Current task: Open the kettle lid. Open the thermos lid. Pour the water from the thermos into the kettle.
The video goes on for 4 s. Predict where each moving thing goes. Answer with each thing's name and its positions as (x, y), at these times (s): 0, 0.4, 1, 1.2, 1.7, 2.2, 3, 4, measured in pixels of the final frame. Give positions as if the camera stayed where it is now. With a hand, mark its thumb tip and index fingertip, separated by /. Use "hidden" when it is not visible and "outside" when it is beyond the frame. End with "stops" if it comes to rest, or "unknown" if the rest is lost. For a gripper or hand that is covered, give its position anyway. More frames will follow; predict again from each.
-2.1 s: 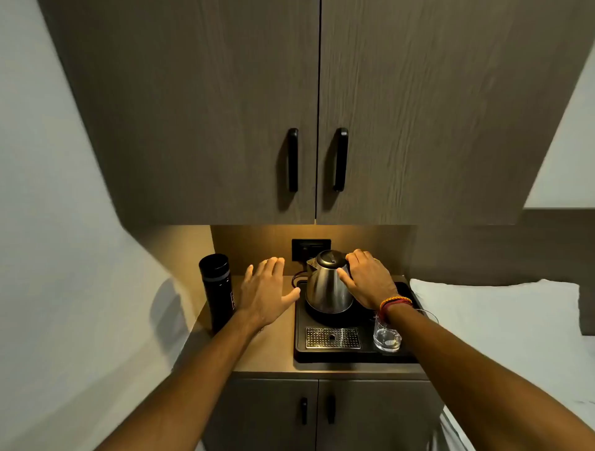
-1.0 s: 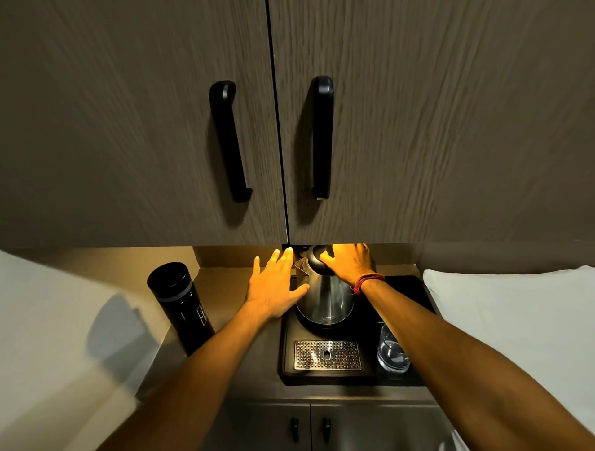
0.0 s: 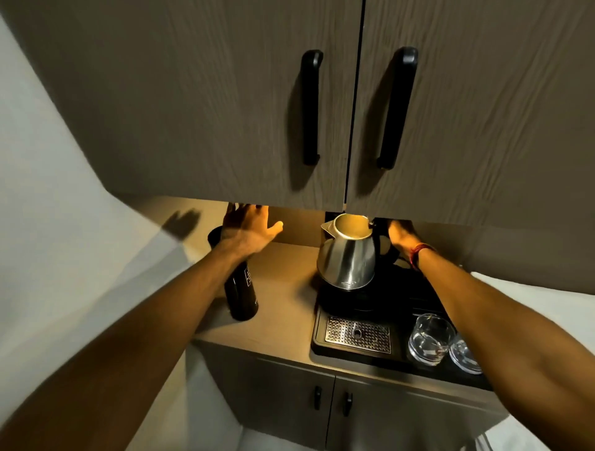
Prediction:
stainless steel electric kettle: (348, 254) (299, 265) (281, 273) stops
black thermos bottle: (238, 282) (238, 282) (238, 282) (238, 282) (238, 282) (238, 282) (235, 279) (228, 263)
round black thermos lid: (218, 238) (223, 237) (230, 236) (230, 234) (283, 315) (265, 327) stops
left hand: (280, 223)/(262, 202) (253, 234)/(235, 210) (235, 246)/(231, 216) (239, 241)/(221, 216) (291, 322)/(280, 296) (266, 326)/(243, 307) (253, 271)/(230, 257) (258, 268)/(236, 245)
right hand: (388, 221)/(380, 229) (329, 228)/(334, 241) (305, 239)/(305, 236) (304, 238)/(307, 232) (303, 234)/(307, 222) (306, 245)/(308, 226) (310, 256)/(303, 232) (302, 246)/(306, 236)

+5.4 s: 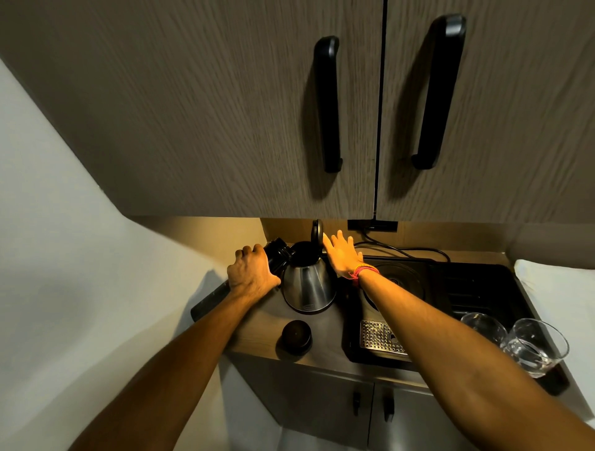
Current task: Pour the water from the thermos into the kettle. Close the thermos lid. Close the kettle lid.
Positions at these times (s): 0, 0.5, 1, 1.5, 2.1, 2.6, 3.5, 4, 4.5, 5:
stainless steel electric kettle: (308, 278) (308, 278) (304, 280) (299, 285) (297, 279) (297, 279) (297, 279) (297, 279) (304, 279) (326, 255)
black thermos bottle: (246, 277) (257, 270) (255, 289) (241, 293) (240, 294) (239, 293) (239, 295) (239, 285) stops
round black thermos lid: (297, 336) (297, 336) (297, 336) (297, 336) (297, 336) (295, 337) (225, 258) stops
left hand: (278, 279)/(255, 256) (286, 275)/(260, 256) (269, 279)/(245, 265) (258, 287)/(232, 270) (278, 333)/(252, 338) (258, 299)/(223, 293) (254, 295)/(227, 282) (315, 297)/(293, 273) (317, 277)/(293, 247) (345, 248)/(323, 214)
right hand: (325, 250)/(330, 236) (327, 254)/(327, 235) (301, 248)/(316, 234) (285, 258)/(289, 240) (284, 297)/(280, 276) (292, 351)/(285, 316) (213, 276)/(219, 242) (310, 272)/(315, 235) (336, 255)/(337, 256) (380, 242)/(386, 247)

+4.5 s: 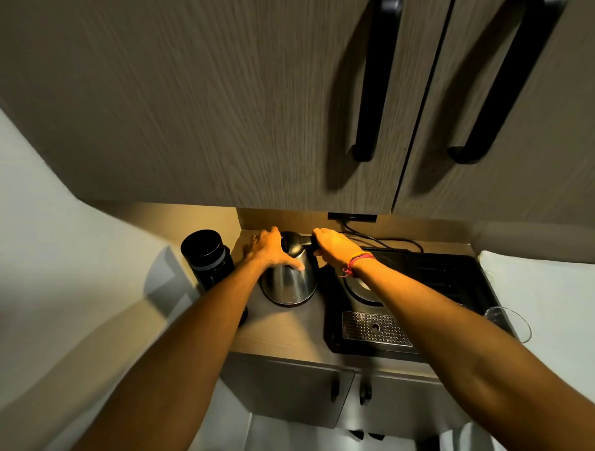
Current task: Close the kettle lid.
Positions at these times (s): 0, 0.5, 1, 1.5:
stainless steel electric kettle: (290, 272) (316, 248) (385, 257) (384, 263)
left hand: (302, 269)/(275, 237) (335, 240)/(310, 203) (408, 253)/(371, 224) (404, 259)/(370, 228)
right hand: (325, 247)/(328, 249) (370, 234)/(379, 241) (423, 238)/(418, 229) (420, 246)/(419, 236)

